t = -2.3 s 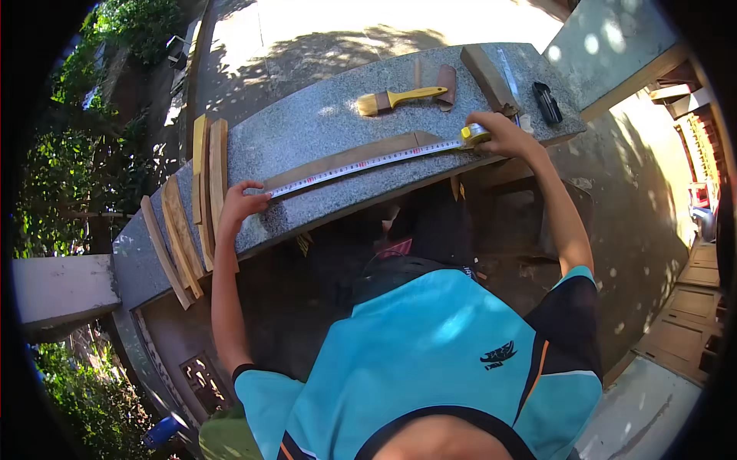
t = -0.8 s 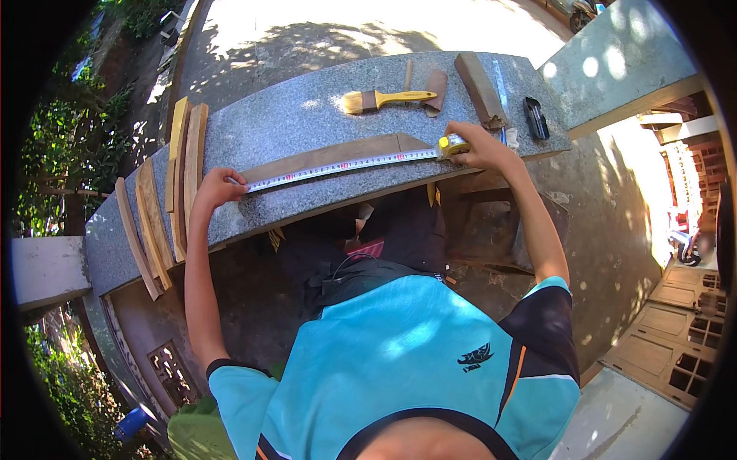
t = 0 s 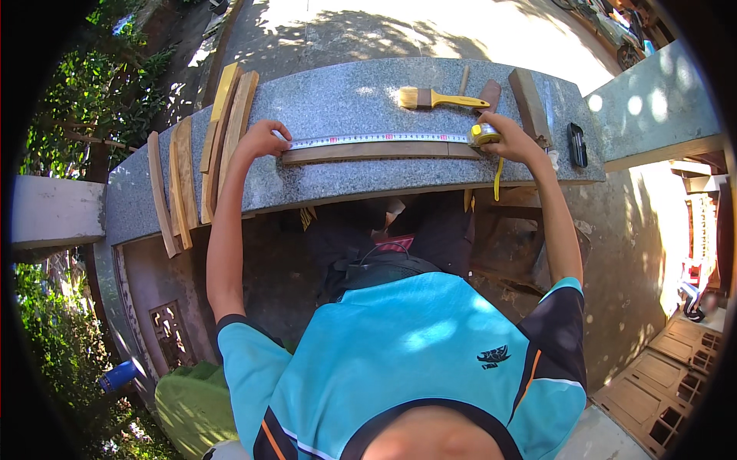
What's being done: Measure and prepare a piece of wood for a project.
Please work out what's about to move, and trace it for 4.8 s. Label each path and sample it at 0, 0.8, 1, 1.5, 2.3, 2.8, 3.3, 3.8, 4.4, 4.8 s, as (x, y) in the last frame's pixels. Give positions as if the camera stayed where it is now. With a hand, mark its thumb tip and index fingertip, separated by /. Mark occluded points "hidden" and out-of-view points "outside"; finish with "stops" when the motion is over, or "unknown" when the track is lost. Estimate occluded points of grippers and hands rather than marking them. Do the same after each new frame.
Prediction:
flat wooden plank with angled end: (378, 151) (378, 151) (378, 151) (378, 151) (378, 151) (378, 151) (378, 151) (386, 121) (382, 67) (342, 66)
yellow tape measure: (484, 135) (502, 155) (503, 155) (496, 153) (465, 171) (409, 213) (436, 174) (498, 176) (456, 135) (432, 122)
left hand: (288, 146)/(287, 141) (276, 156)/(272, 153) (285, 158)/(282, 156) (283, 160)/(282, 155) (298, 78)/(299, 74) (365, 50)/(367, 35) (396, 89)/(395, 64) (380, 135)/(373, 115) (353, 85)/(384, 83) (317, 86)/(354, 79)
right hand: (486, 148)/(481, 125) (505, 168)/(503, 146) (503, 167)/(502, 145) (495, 165)/(495, 142) (462, 193)/(450, 165) (415, 223)/(393, 199) (442, 181)/(414, 149) (513, 180)/(476, 146) (456, 154)/(433, 121) (429, 137)/(409, 106)

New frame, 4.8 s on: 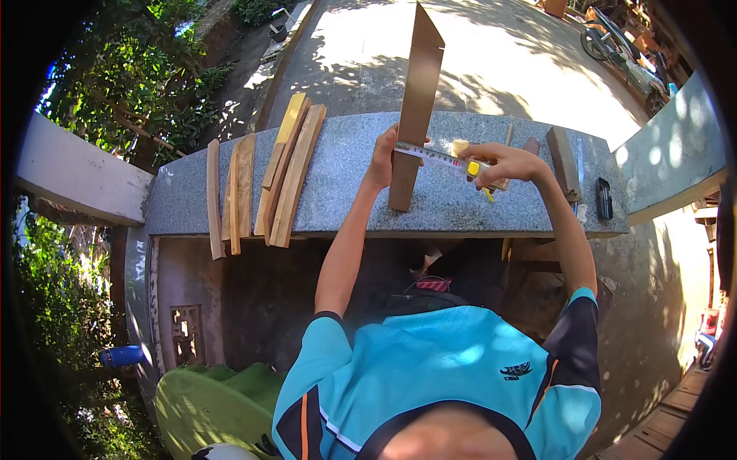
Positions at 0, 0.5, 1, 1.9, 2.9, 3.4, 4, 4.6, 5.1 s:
flat wooden plank with angled end: (416, 115) (418, 116) (440, 121) (442, 117) (453, 128) (454, 125) (457, 119) (449, 123) (452, 150)
yellow tape measure: (481, 172) (484, 163) (458, 162) (492, 177) (470, 167) (468, 166) (481, 171) (507, 184) (572, 175)
left hand: (390, 129)/(419, 127) (406, 149)/(420, 133) (423, 150)/(437, 136) (428, 142)/(438, 126) (440, 139)/(446, 120) (440, 137)/(445, 119) (443, 136)/(448, 118) (432, 136)/(441, 123) (437, 171)/(434, 145)
right hand: (479, 185)/(462, 157) (485, 179)/(465, 145) (456, 179)/(443, 144) (485, 184)/(474, 164) (462, 169)/(457, 155) (459, 166)/(456, 154) (476, 172)/(469, 154) (502, 185)/(495, 162) (557, 178)/(566, 159)

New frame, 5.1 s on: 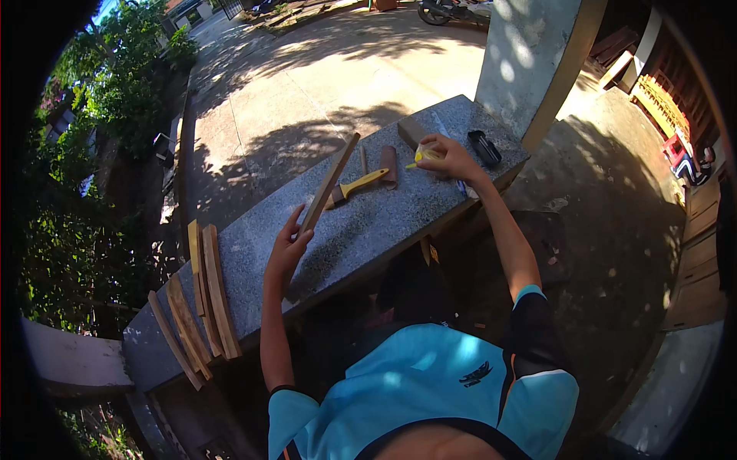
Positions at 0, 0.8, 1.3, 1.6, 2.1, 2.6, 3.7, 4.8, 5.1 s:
flat wooden plank with angled end: (318, 205) (325, 246) (344, 236) (348, 236) stops
small wooden-handled chisel: (364, 162) (364, 162) (364, 162) (364, 162) (357, 152) (274, 225) (182, 295) (274, 224) (274, 224)
short wooden block: (198, 294) (198, 294) (198, 294) (198, 294) (198, 294) (198, 294) (186, 286) (355, 180) (352, 180)
left hand: (310, 232)/(301, 211) (313, 256)/(311, 242) (284, 257)/(283, 251) (298, 206)/(301, 204) (361, 156)/(357, 158) (272, 217)/(271, 211) (189, 294)/(188, 300) (266, 207)/(278, 214) (272, 205)/(284, 212)
right hand: (419, 167)/(420, 143) (366, 224)/(361, 214) (398, 205)/(401, 199) (388, 228)/(387, 206) (381, 230)/(385, 206) (383, 225)/(386, 201) (392, 220)/(392, 196) (351, 193)/(354, 195) (349, 194)/(353, 194)

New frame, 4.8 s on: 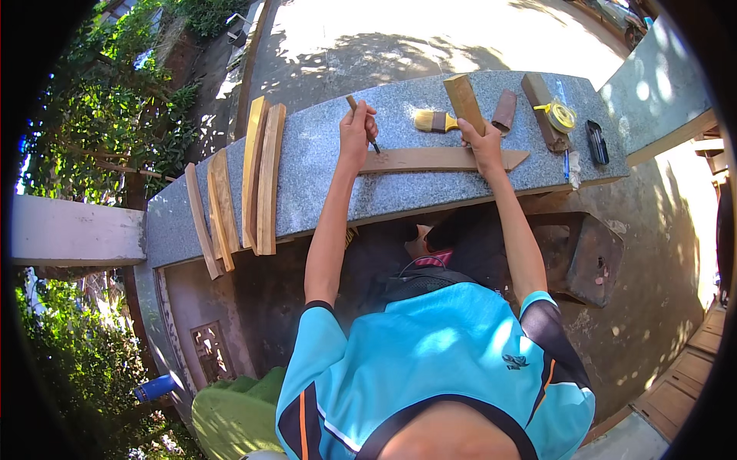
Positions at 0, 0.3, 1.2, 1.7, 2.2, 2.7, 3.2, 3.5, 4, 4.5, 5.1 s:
small wooden-handled chisel: (363, 123) (364, 123) (366, 126) (376, 124) (391, 120) (393, 118) (390, 118) (397, 116) (408, 117) (408, 119) (351, 130)
short wooden block: (466, 109) (463, 108) (461, 108) (460, 108) (461, 108) (440, 99) (416, 99) (418, 103) (477, 77) (454, 99) (449, 112)
left hand: (357, 101)/(369, 113) (366, 102)/(377, 113) (347, 99)/(368, 124) (369, 96)/(382, 127) (392, 102)/(389, 132) (392, 103)/(388, 133) (392, 103)/(389, 132) (398, 103)/(390, 132) (414, 102)/(399, 131) (412, 105)/(398, 133) (348, 105)/(360, 122)

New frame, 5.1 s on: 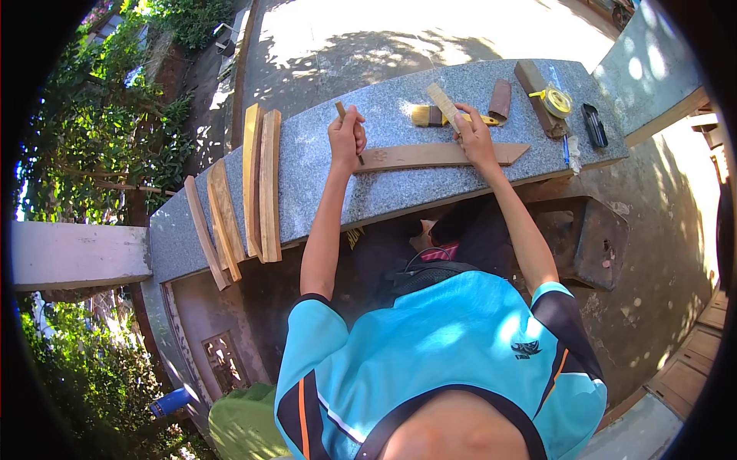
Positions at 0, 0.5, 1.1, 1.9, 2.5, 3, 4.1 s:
small wooden-handled chisel: (350, 132) (375, 168) (374, 151) (369, 130) (370, 117) stops
left hand: (345, 108)/(358, 124) (379, 168)/(377, 159) (379, 154)/(372, 151) (377, 129)/(373, 139) (361, 93)/(375, 102) (360, 94)/(375, 104) (370, 96)/(382, 113)

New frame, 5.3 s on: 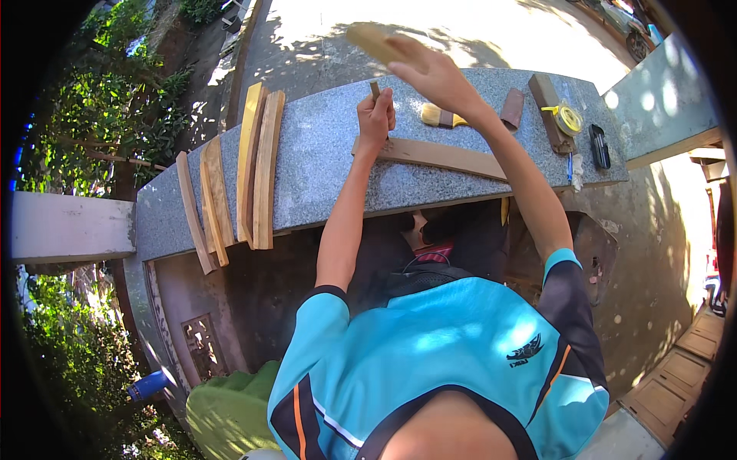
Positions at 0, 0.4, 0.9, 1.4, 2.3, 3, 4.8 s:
small wooden-handled chisel: (379, 108) (380, 109) (367, 111) (381, 103) (378, 107) (382, 106) (396, 106)
short wooden block: (385, 48) (392, 36) (384, 40) (380, 62) (390, 61) (398, 53) (446, 38)
left hand: (386, 90)/(384, 110) (389, 90)/(387, 109) (373, 91)/(370, 106) (388, 87)/(385, 102) (379, 85)/(374, 104) (382, 88)/(378, 108) (410, 97)/(392, 113)
right hand: (397, 65)/(395, 40) (406, 50)/(402, 40) (382, 51)/(381, 43) (387, 46)/(392, 43) (396, 46)/(401, 49) (408, 46)/(409, 45) (458, 52)/(448, 54)

